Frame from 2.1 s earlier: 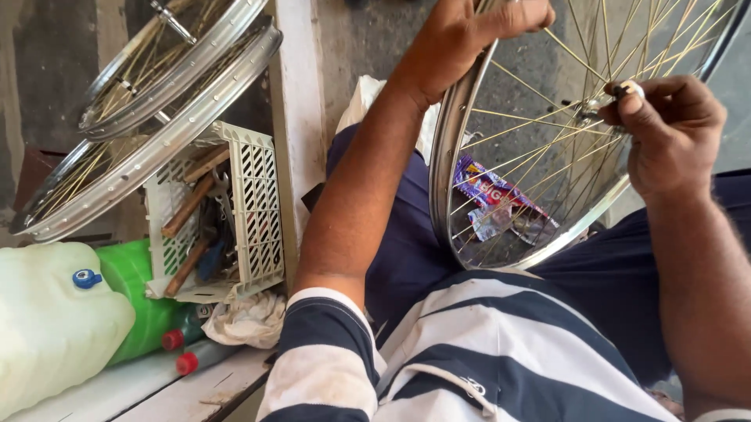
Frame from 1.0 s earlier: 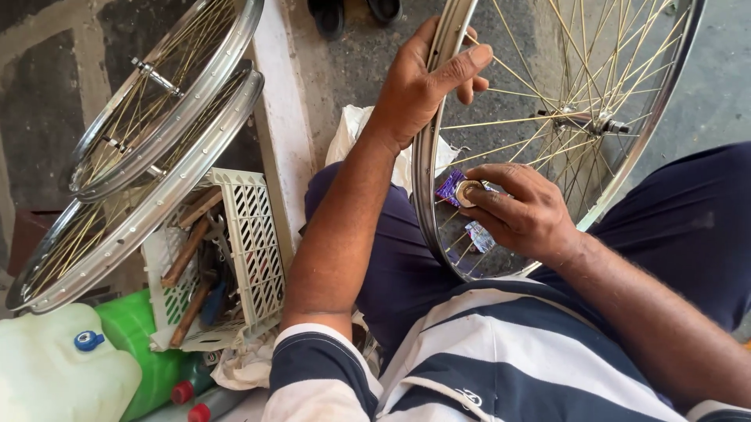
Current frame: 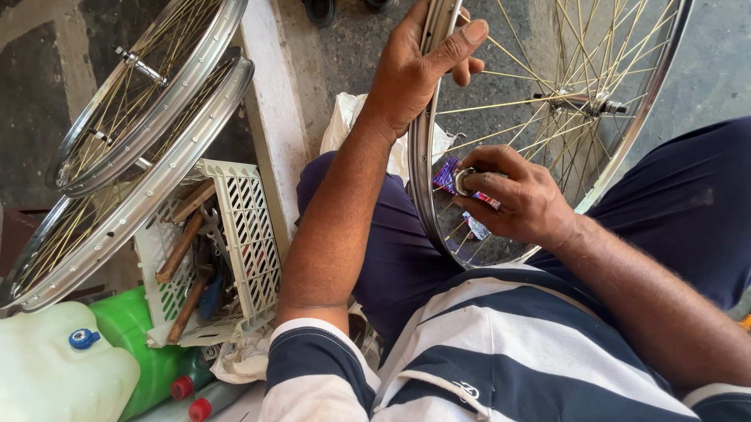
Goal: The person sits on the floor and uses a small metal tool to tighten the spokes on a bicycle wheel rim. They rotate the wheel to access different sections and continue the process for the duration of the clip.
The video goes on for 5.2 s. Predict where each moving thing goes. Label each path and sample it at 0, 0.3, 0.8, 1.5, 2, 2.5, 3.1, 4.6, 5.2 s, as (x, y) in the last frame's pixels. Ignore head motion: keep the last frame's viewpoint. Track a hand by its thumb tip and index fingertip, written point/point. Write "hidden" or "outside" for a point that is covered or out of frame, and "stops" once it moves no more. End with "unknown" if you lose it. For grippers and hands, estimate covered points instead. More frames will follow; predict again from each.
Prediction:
silver bicycle wheel with gold spokes: (563, 103) (564, 104) (560, 105) (558, 106) (567, 106) (564, 114) (557, 102) (550, 97) (508, 141)
small round metal spoke wrench: (465, 182) (443, 184) (441, 188) (443, 189) (446, 191) (448, 196) (450, 191) (452, 193) (479, 184)
left hand: (475, 37)/(475, 24) (475, 37)/(474, 29) (473, 38)/(474, 33) (470, 34)/(473, 36) (476, 41)/(479, 40) (475, 48)/(470, 72) (476, 40)/(478, 52) (472, 51)/(473, 13) (516, 44)/outside
right hand: (457, 205)/(465, 186) (450, 203)/(449, 185) (456, 197)/(443, 185) (451, 212)/(447, 191) (448, 200)/(445, 183) (439, 198)/(451, 186) (446, 211)/(451, 192) (462, 210)/(455, 185) (473, 199)/(471, 178)

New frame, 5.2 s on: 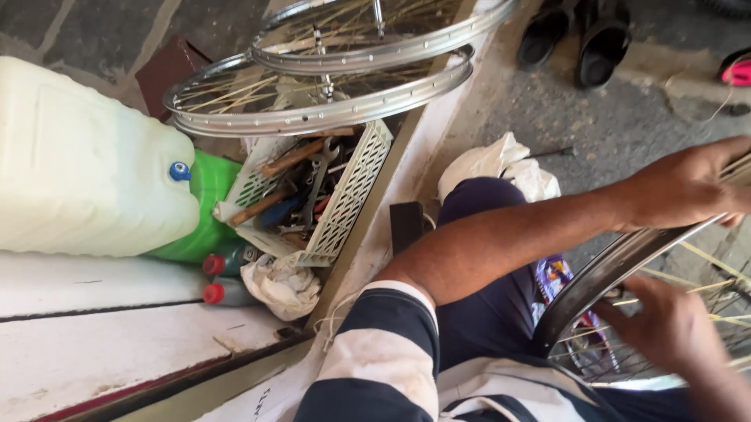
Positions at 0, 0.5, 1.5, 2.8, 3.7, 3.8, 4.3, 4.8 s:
silver bicycle wheel with gold spokes: (681, 281) (659, 302) outside outside outside outside outside outside
small round metal spoke wrench: (613, 295) (619, 309) (628, 300) (600, 273) (626, 276) (623, 278) (612, 277) (610, 281)
left hand: outside outside outside outside outside outside outside outside/(748, 176)
right hand: (595, 303)/(608, 285) (594, 313)/(607, 307) (624, 319)/(629, 301) (591, 285)/(613, 274) (626, 300)/(630, 290) (618, 298)/(644, 283) (600, 292)/(608, 270) (597, 284)/(617, 264)

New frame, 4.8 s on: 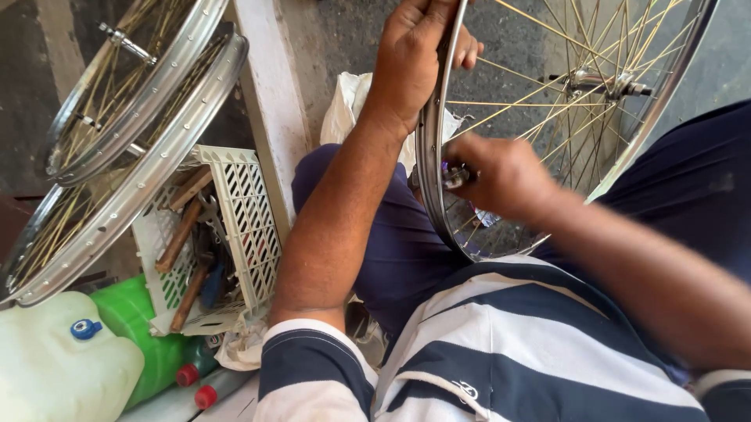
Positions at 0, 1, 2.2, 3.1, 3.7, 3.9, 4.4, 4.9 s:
silver bicycle wheel with gold spokes: (580, 87) (603, 71) (581, 98) (603, 85) (594, 86) (589, 80) (588, 91) (589, 81)
small round metal spoke wrench: (455, 176) (456, 173) (449, 187) (451, 188) (449, 197) (451, 197) (449, 197) (463, 201)
left hand: outside/(471, 22) outside/(478, 3) (481, 11)/(480, 3) (479, 43)/outside (479, 43)/(484, 15) (475, 38)/(473, 16) (472, 60)/(480, 5) (469, 53)/(471, 16)
right hand: (448, 185)/(450, 158) (458, 199)/(463, 176) (448, 207)/(445, 181) (482, 199)/(450, 194) (464, 194)/(464, 194) (471, 185)/(462, 188) (466, 207)/(463, 204) (479, 220)/(466, 199)

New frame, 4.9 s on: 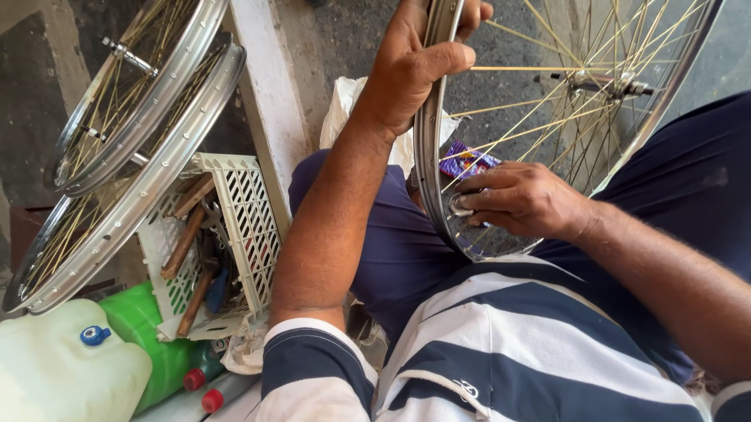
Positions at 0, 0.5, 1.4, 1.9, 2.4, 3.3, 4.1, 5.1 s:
silver bicycle wheel with gold spokes: (581, 84) (582, 80) (557, 92) (575, 77) (564, 82) (551, 65) (550, 71) (572, 45)
small round metal spoke wrench: (461, 205) (453, 173) (501, 147) (520, 136) (525, 129) (525, 134) (536, 145) (529, 132)
left hand: (463, 60)/(465, 24) (473, 37)/outside (527, 16)/outside (547, 9)/outside (547, 1)/outside (551, 10)/outside (542, 16)/outside (548, 3)/outside
right hand: (477, 223)/(465, 203) (456, 181)/(455, 161) (482, 154)/(496, 136) (507, 157)/(516, 127) (519, 153)/(516, 133) (510, 144)/(509, 119) (524, 150)/(523, 123) (525, 156)/(506, 126)

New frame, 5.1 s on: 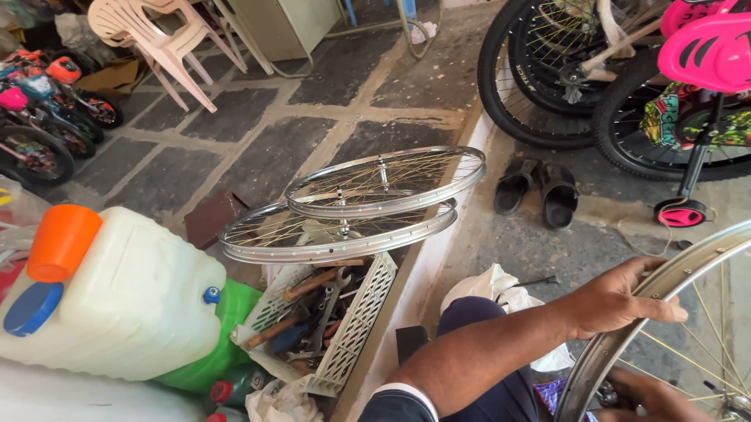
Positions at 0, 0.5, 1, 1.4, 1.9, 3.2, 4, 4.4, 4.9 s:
silver bicycle wheel with gold spokes: (686, 352) (668, 346) (692, 365) (721, 394) (732, 392) (719, 393) (738, 393) (726, 382) (723, 381)
small round metal spoke wrench: (607, 394) (605, 391) (599, 401) (585, 407) (559, 388) (546, 399) (580, 369) (561, 366) (559, 359)
left hand: (681, 312)/(671, 274) (679, 313)/(669, 275) (689, 322)/(682, 287) (657, 322)/(662, 283) (647, 307)/(648, 262) (633, 259)/(640, 272) (623, 257)/(624, 285) (628, 253)/(616, 284) (615, 243)/(613, 281)
right hand: (595, 412)/(585, 374) (599, 393)/(603, 372) (611, 412)/(609, 388) (571, 405)/(581, 389) (546, 404)/(556, 386) (545, 421)/(551, 404) (573, 390)/(584, 374) (573, 386)/(572, 368) (552, 372)/(566, 365)

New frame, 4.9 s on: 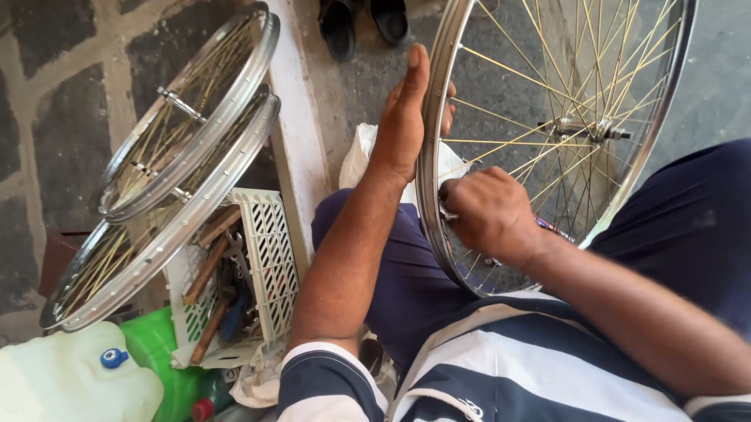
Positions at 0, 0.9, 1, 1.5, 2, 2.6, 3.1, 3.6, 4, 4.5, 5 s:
silver bicycle wheel with gold spokes: (569, 129) (562, 139) (552, 147) (549, 149) (560, 143) (555, 140) (553, 144) (549, 141) (549, 134) (557, 130) (560, 147)
small round metal spoke wrench: (447, 202) (447, 213) (443, 219) (450, 212) (450, 217) (448, 221) (447, 225) (453, 213) (452, 219) (448, 218) (447, 233)
left hand: (412, 60)/(447, 95) (463, 100)/(467, 87) (460, 108)/(463, 94) (456, 104)/(440, 126) (470, 116)/(460, 61) (463, 118)/(452, 49) (466, 121)/(455, 61) (465, 114)/(472, 79) (465, 113)/(456, 56) (462, 113)/(447, 45) (455, 90)/(455, 43)
right hand: (448, 216)/(453, 204) (441, 236)/(448, 217) (454, 243)/(453, 221) (454, 233)/(457, 222) (455, 237)/(454, 220) (455, 224)/(457, 211) (445, 233)/(453, 218) (455, 236)/(458, 228) (450, 237)/(461, 221) (450, 243)/(456, 226) (456, 243)/(453, 230)

